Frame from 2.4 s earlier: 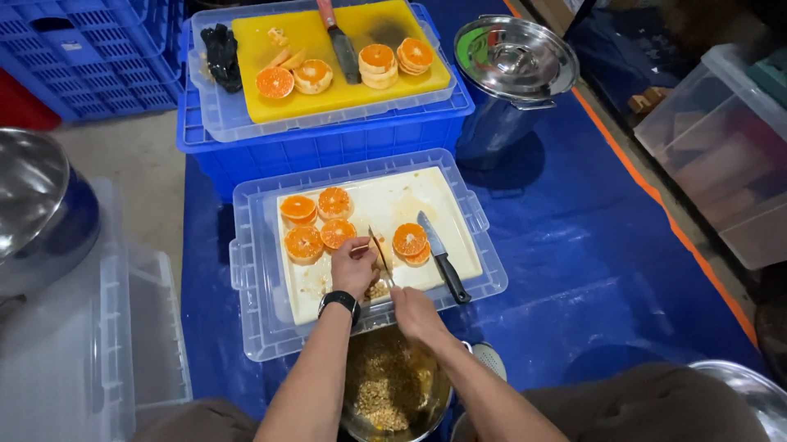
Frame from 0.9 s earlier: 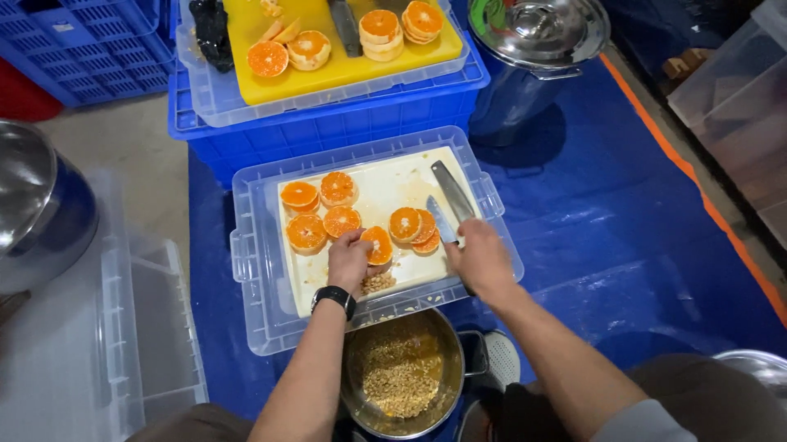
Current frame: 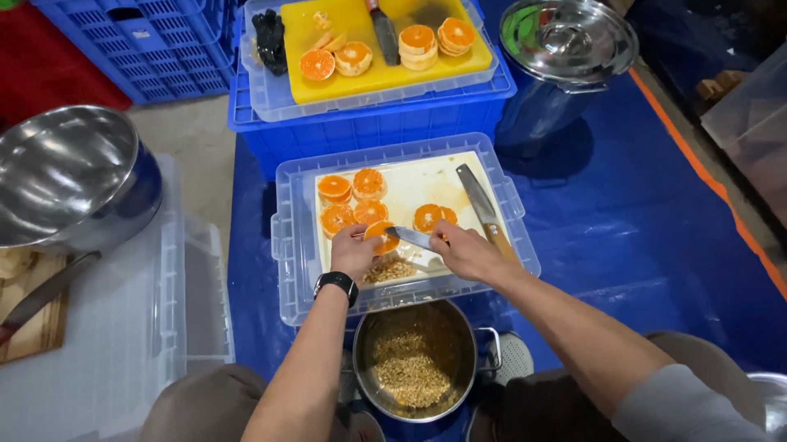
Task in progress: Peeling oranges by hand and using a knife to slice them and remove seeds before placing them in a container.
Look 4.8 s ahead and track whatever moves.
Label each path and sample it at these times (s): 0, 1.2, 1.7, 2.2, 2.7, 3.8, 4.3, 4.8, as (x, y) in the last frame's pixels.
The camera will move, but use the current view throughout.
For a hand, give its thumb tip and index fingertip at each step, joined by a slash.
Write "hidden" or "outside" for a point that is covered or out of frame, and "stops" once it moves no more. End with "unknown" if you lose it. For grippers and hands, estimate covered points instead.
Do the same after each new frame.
small black-handled knife: (433, 243) (456, 243) (452, 249) (453, 248) (454, 249) (463, 238) (457, 242) (457, 248)
peeled orange slice: (381, 237) (390, 246) (388, 244) (392, 245) (395, 245) (390, 242) (385, 240) (370, 226)
left hand: (382, 238)/(370, 231) (391, 245)/(380, 239) (389, 244)/(380, 238) (393, 246)/(384, 237) (390, 246)/(385, 239) (383, 241)/(377, 235) (385, 239)/(377, 232) (354, 220)/(344, 218)
right hand: (432, 242)/(434, 248) (449, 246)/(452, 248) (444, 247)/(452, 253) (447, 245)/(454, 251) (449, 250)/(451, 252) (446, 254)/(450, 252) (451, 240)/(457, 243) (451, 247)/(457, 249)

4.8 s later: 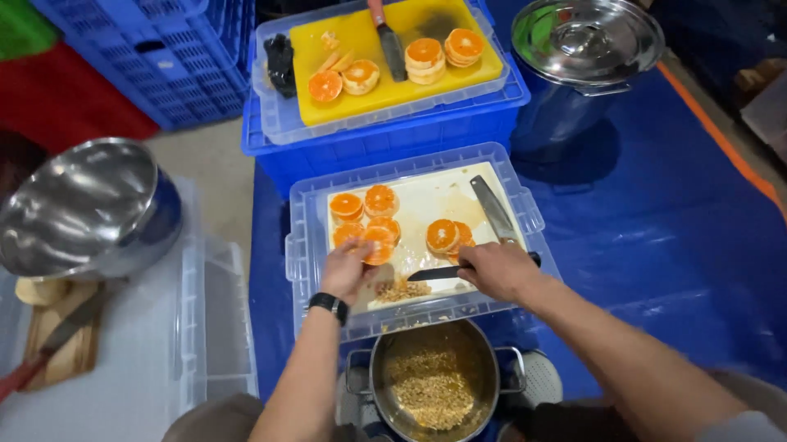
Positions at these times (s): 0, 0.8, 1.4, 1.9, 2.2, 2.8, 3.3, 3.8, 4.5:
small black-handled knife: (467, 269) (523, 233) (475, 252) (448, 271) (451, 273) (455, 272) (457, 284) (466, 267) (463, 265)
peeled orange slice: (378, 248) (420, 193) (407, 201) stops
peeled orange slice: (443, 235) (443, 235) (411, 256) (391, 271) (395, 271) (404, 268) stops
left hand: (363, 242)/(354, 239) (429, 219)/(430, 198) (410, 252)/(397, 250) (389, 270)/(387, 263) (394, 269)/(393, 263) (399, 268)/(397, 263) (398, 263)/(395, 261) (406, 265)/(399, 261) (405, 263)/(398, 262)
right hand: (462, 267)/(469, 269) (522, 236)/(520, 231) (475, 260)/(476, 254) (451, 275)/(456, 280) (452, 279)/(456, 282) (460, 271)/(460, 277) (463, 279)/(457, 280) (466, 269)/(466, 272) (461, 268)/(463, 270)

